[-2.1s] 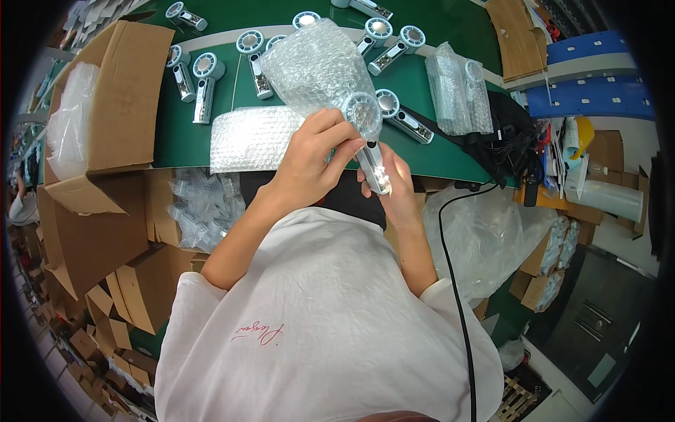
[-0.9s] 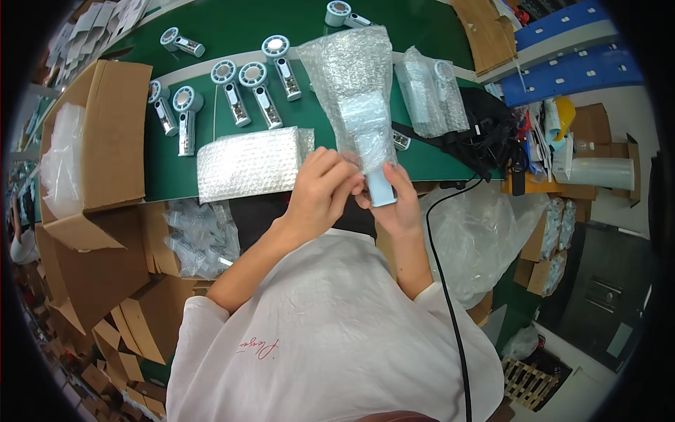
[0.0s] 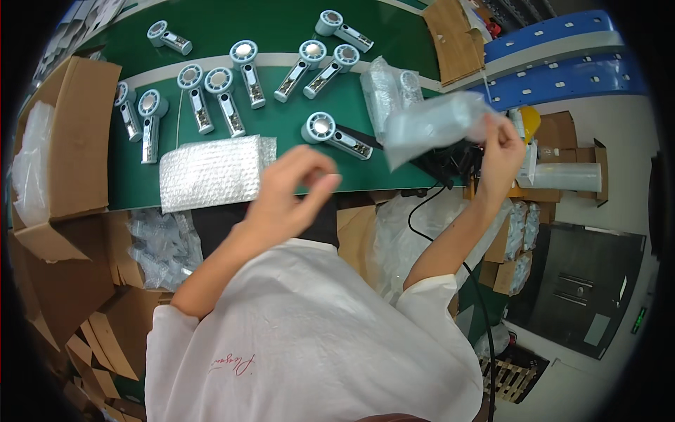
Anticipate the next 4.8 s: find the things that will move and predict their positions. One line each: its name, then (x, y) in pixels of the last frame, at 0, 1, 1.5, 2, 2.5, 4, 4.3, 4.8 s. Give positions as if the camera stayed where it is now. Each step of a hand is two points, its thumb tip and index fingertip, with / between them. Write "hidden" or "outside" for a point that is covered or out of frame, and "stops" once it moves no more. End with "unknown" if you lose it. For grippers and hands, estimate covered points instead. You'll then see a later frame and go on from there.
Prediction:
bubble wrap bag: (432, 124) (434, 113) (435, 109) (435, 109) (435, 109) hidden hidden hidden
light blue handheld fan: (343, 30) (371, 37) (330, 122) (270, 174) (319, 149) (362, 96) (362, 96) hidden
bubble wrap bag: (213, 172) (213, 172) (213, 172) (203, 164) (291, 113) (362, 96) (362, 96) hidden
bunch of bubble-wrapped fans: (390, 93) (390, 93) (390, 93) (390, 93) (390, 93) (407, 97) (408, 95) (447, 89)
left hand: (330, 179)/(324, 176) (246, 175)/(242, 178) (244, 175)/(240, 180) (236, 160)/(233, 165) (321, 190)/(322, 192) (416, 132)/(418, 130) (421, 130)/(421, 130) (472, 87)/(473, 84)
right hand: (476, 123)/(472, 118) (387, 53)/(390, 40) (331, 153)/(334, 135) (290, 194)/(289, 170) (370, 158)/(353, 139) (434, 139)/(439, 134) (434, 136)/(441, 130) (495, 108)/(496, 103)

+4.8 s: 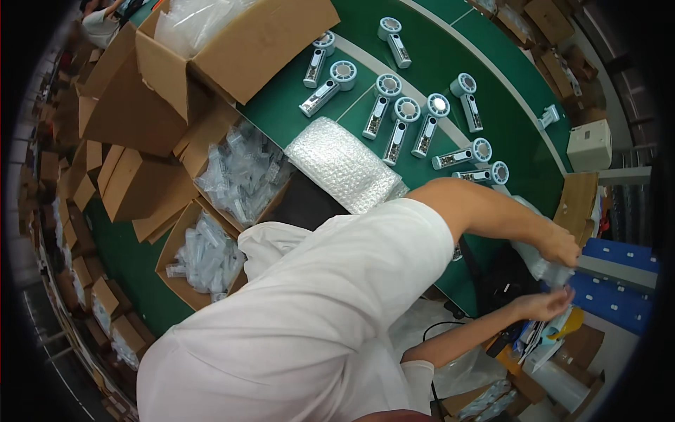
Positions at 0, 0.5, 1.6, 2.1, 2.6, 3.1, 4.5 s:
bunch of bubble-wrapped fans: (543, 248) (275, 245) hidden hidden hidden hidden hidden
light blue handheld fan: (467, 99) (467, 99) (467, 99) (496, 121) (468, 233) (417, 249) (434, 272)
bubble wrap bag: (343, 166) (343, 166) (343, 166) (343, 166) (343, 166) (344, 162) (432, 256)
left hand: (559, 259)/(561, 257) (306, 243)/(299, 238) (361, 219)/(358, 210) (368, 198)/(361, 191) (368, 195)/(361, 188) (361, 189)/(357, 186) (410, 281)/(407, 285)
right hand: (562, 287)/(565, 283) (515, 230)/(521, 222) (444, 224)/(452, 215) (504, 143)/(509, 141) (462, 254)/(452, 221) (410, 267)/(429, 248) (416, 316)/(426, 292)

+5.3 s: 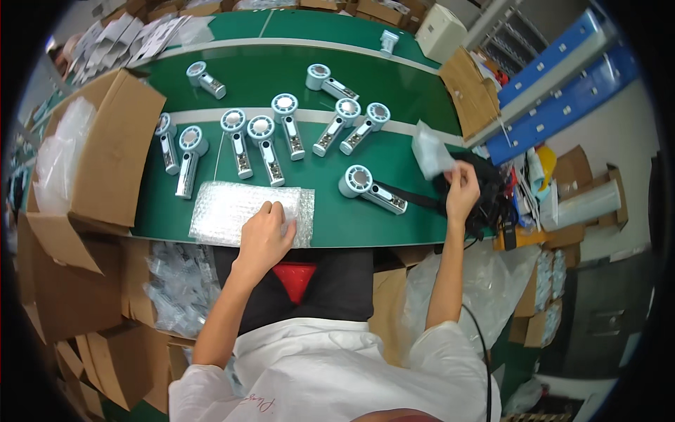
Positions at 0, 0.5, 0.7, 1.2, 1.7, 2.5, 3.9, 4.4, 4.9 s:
light blue handheld fan: (432, 151) (431, 171) stops
bubble wrap bag: (432, 151) (431, 171) stops
light blue handheld fan: (329, 82) (329, 82) (329, 82) (349, 71) (346, 246) (307, 215) (411, 233) (458, 131) (475, 137)
bubble wrap bag: (248, 213) (248, 213) (248, 213) (248, 213) (248, 213) (237, 213) (406, 244) (456, 132) (473, 139)
left hand: (288, 221)/(277, 222) (286, 227)/(278, 233) (288, 223)/(281, 231) (292, 225)/(282, 234) (287, 225)/(281, 229) (274, 215)/(273, 219) (383, 244)/(380, 248) (307, 223)/(291, 219) (298, 216)/(286, 216)
right hand: (456, 168)/(454, 166) (456, 141)/(459, 128) (386, 86)/(392, 71) (366, 95)/(369, 79) (356, 231)/(363, 219) (317, 242)/(321, 214) (418, 253)/(426, 245) (474, 107)/(476, 114) (482, 112)/(483, 116)

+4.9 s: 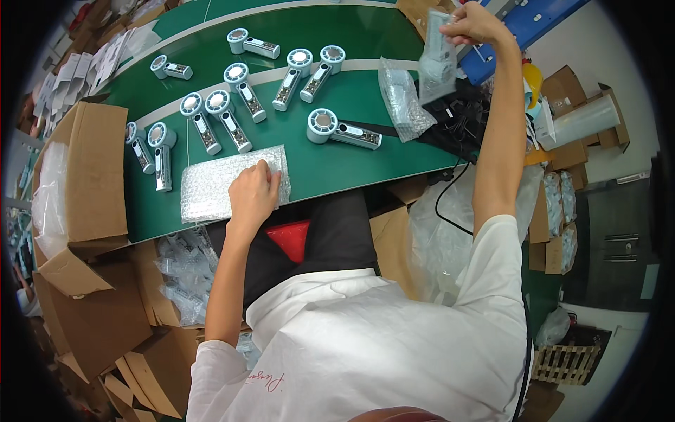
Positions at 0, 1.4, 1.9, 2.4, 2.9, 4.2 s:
light blue handheld fan: (438, 55) (424, 51) (429, 43) (436, 92) stops
bubble wrap bag: (438, 58) (421, 54) (429, 45) (437, 92) stops
light blue handheld fan: (251, 44) (251, 44) (251, 44) (251, 44) (251, 44) (350, 152)
right hand: (441, 30)/(444, 34) (454, 8)/(451, 6) (450, 24)/(449, 23) (452, 117)/(453, 115) (442, 91)/(451, 93) (343, 167)/(356, 142)

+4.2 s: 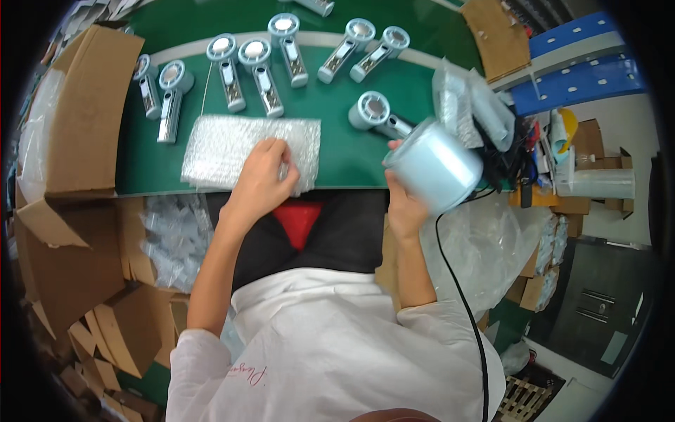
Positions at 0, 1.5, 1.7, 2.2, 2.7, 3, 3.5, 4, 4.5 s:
light blue handheld fan: (430, 167) (325, 192) (357, 177) (414, 211) (463, 70) (421, 106) stops
bubble wrap bag: (251, 153) (260, 137) (316, 114) (413, 221) (459, 68) (420, 106) stops
light blue handheld fan: hidden hidden hidden (374, 0) (374, 0) (374, 0) (374, 0) outside (325, 176)
left hand: (292, 164)/(285, 166) (313, 181)/(315, 179) (334, 222)/(336, 222) (396, 203)/(390, 205) (297, 162)/(289, 162) (294, 172)/(285, 173) (295, 174)/(286, 182) (301, 174)/(292, 181) (290, 165)/(286, 169)
right hand: (387, 166)/(408, 143) (353, 203)/(350, 173) (393, 201)/(372, 187) (435, 222)/(441, 214) (477, 87)/(470, 85) (440, 137)/(442, 132) (436, 27)/(438, 13) (413, 18)/(422, 12) (347, 179)/(349, 158)

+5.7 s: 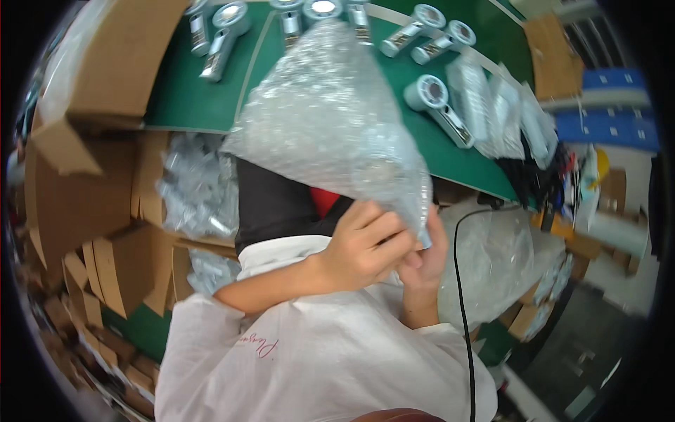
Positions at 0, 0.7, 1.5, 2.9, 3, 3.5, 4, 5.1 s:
light blue handheld fan: (392, 195) (438, 225) (494, 119) hidden hidden hidden hidden hidden
bubble wrap bag: (332, 121) (431, 226) (493, 116) hidden hidden hidden hidden hidden
bunch of bubble-wrapped fans: hidden hidden (519, 116) (194, 244) (199, 271) (235, 287) hidden hidden
light blue handheld fan: (439, 107) (439, 107) (439, 107) (439, 107) (439, 107) (439, 107) (439, 107) (422, 121)
left hand: (415, 240)/(412, 239) (430, 235)/(420, 241) (332, 152)/(325, 136) (217, 277)/(199, 259) (215, 291)/(204, 283) (237, 304)/(233, 304) (224, 184)/(215, 172) (362, 124)/(350, 125)
right hand: (435, 206)/(413, 178) (481, 223)/(490, 202) (524, 138)/(529, 141) (200, 269)/(198, 266) (202, 289)/(200, 287) (224, 281)/(218, 278) (392, 172)/(394, 154) (420, 146)/(434, 124)

